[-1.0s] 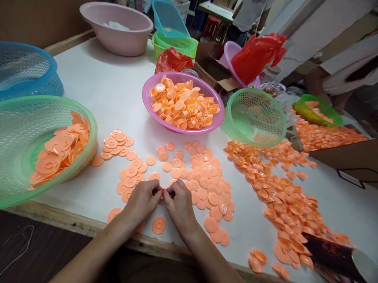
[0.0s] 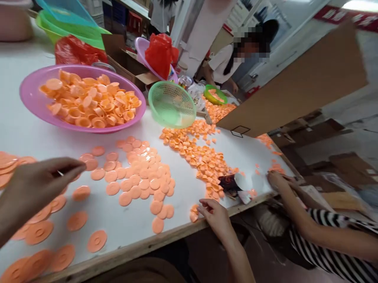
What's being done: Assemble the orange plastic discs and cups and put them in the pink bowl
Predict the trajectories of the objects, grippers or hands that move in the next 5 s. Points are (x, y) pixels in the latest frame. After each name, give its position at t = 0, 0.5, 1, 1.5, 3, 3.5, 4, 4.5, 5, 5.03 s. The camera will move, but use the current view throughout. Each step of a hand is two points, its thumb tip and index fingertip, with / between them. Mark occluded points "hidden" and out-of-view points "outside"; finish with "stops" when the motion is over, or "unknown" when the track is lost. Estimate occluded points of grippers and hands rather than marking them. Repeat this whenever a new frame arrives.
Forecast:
orange plastic disc: (77, 221) (98, 212) (101, 209) (104, 203) hidden hidden hidden hidden hidden hidden
orange plastic cup: (195, 208) (148, 199) (107, 205) (108, 202) hidden hidden hidden hidden hidden hidden
orange plastic disc: (97, 241) (97, 241) (97, 241) (97, 241) (119, 218) (117, 218) (117, 221) (114, 218) (117, 225) (119, 226)
orange plastic cup: (193, 217) (193, 217) (193, 217) (193, 217) (186, 213) (122, 213) (118, 219) (115, 217) (119, 227) (119, 228)
left hand: (82, 166)/(80, 166) (93, 209)/(98, 211) (99, 212)/(106, 211) (103, 203)/(99, 214) (113, 220)/(120, 213) (117, 220)/(119, 216) (116, 212)/(118, 220) (116, 220)/(115, 204) (120, 233)/(118, 215) (121, 234)/(119, 215)
right hand: (201, 205)/(199, 201) (151, 194)/(147, 195) (113, 203)/(111, 208) (112, 202)/(111, 210) (187, 214)/(184, 208) (123, 216)/(118, 225) (121, 221)/(117, 228) (121, 228)/(112, 234) (126, 225)/(122, 215) (126, 225)/(122, 216)

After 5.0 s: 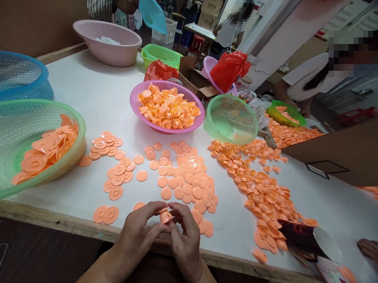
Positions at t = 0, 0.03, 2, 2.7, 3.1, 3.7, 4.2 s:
orange plastic disc: (139, 208) (139, 208) (140, 211) (159, 213) (160, 206) (170, 141) hidden
orange plastic cup: hidden hidden (265, 227) (162, 212) (161, 207) (169, 142) hidden
bunch of orange plastic discs: (118, 178) (118, 178) (118, 178) (118, 178) (118, 178) (118, 177) (144, 194)
left hand: (165, 223)/(166, 206) (166, 224)/(167, 206) (132, 212)/(138, 204) (158, 213)/(161, 215) (157, 209)/(154, 217) (122, 180)/(123, 165) (134, 201)/(136, 180)
right hand: (171, 218)/(171, 207) (171, 218)/(170, 208) (266, 223)/(266, 229) (165, 212)/(166, 218) (163, 210)/(164, 218) (176, 139)/(177, 144) (179, 190)/(170, 183)

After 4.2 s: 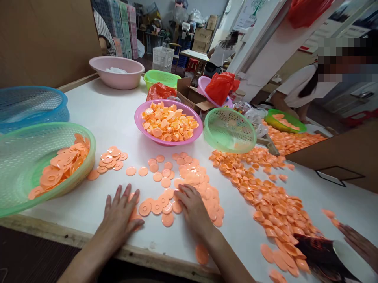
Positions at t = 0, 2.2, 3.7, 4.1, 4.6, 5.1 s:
orange plastic disc: (157, 207) (157, 207) (150, 192) (149, 194) (162, 206) (158, 191)
orange plastic cup: hidden (251, 195) (150, 191) (149, 193) (162, 208) (160, 193)
left hand: (138, 215)/(140, 192) (148, 210)/(150, 201) (147, 192)/(145, 198) (147, 193)/(147, 198) (162, 211)/(164, 199) (162, 200)/(160, 184)
right hand: (182, 201)/(173, 194) (254, 195)/(250, 193) (155, 192)/(154, 196) (155, 193)/(152, 197) (170, 209)/(164, 213) (168, 188)/(165, 195)

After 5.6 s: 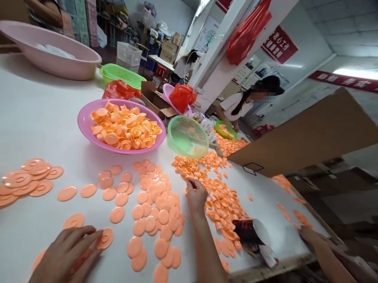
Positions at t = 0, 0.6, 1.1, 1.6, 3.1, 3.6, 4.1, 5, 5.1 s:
orange plastic disc: (105, 238) (104, 238) (97, 241) (104, 231) hidden hidden hidden hidden hidden
orange plastic cup: (190, 184) (149, 222) (103, 237) (105, 231) hidden hidden hidden hidden hidden
orange plastic disc: (74, 222) (74, 222) (74, 222) (74, 222) hidden (101, 229) (100, 231) (98, 229) (100, 228)
orange plastic cup: hidden hidden hidden hidden hidden (192, 196) (101, 231) (97, 226) (100, 225)
left hand: (97, 249)/(102, 234) (98, 243)/(103, 233) (98, 243)/(106, 238) (100, 236)/(109, 236) unknown
right hand: (190, 179)/(187, 178) (155, 210)/(155, 213) (112, 234)/(108, 242) (109, 233)/(109, 241) (161, 142)/(161, 139) (195, 194)/(194, 192) (109, 227)/(107, 232) (101, 227)/(103, 235) (99, 230)/(101, 237)

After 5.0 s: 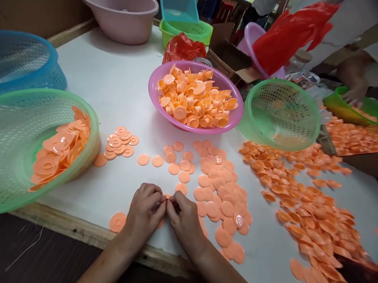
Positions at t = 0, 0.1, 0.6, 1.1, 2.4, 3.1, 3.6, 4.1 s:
orange plastic disc: hidden hidden (157, 218) (157, 218) (173, 209) (177, 208) (183, 217) (190, 211)
orange plastic cup: hidden hidden hidden (270, 200) (176, 210) (178, 209) (185, 224) (195, 216)
orange plastic disc: hidden hidden (142, 224) (160, 217) hidden hidden hidden hidden
left hand: (165, 198)/(166, 205) (165, 198)/(165, 205) (148, 217)/(153, 207) (156, 201)/(163, 198) (169, 212)/(175, 205) (169, 205)/(174, 209) (183, 230)/(185, 217) (192, 215)/(191, 201)
right hand: (171, 199)/(173, 207) (170, 201)/(172, 208) (244, 119)/(238, 117) (274, 200)/(274, 201) (180, 216)/(172, 219) (180, 215)/(173, 218) (200, 236)/(193, 232) (214, 222)/(211, 211)

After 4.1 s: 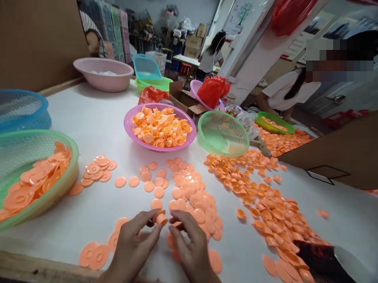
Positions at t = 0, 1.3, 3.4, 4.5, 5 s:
orange plastic cup: (241, 215) (158, 232) hidden hidden hidden
orange plastic cup: hidden hidden hidden (267, 219) (215, 204)
left hand: (159, 217)/(160, 207) (149, 236)/(152, 229) (122, 224)/(128, 220) unknown
right hand: (180, 222)/(176, 213) (160, 228)/(160, 233) unknown

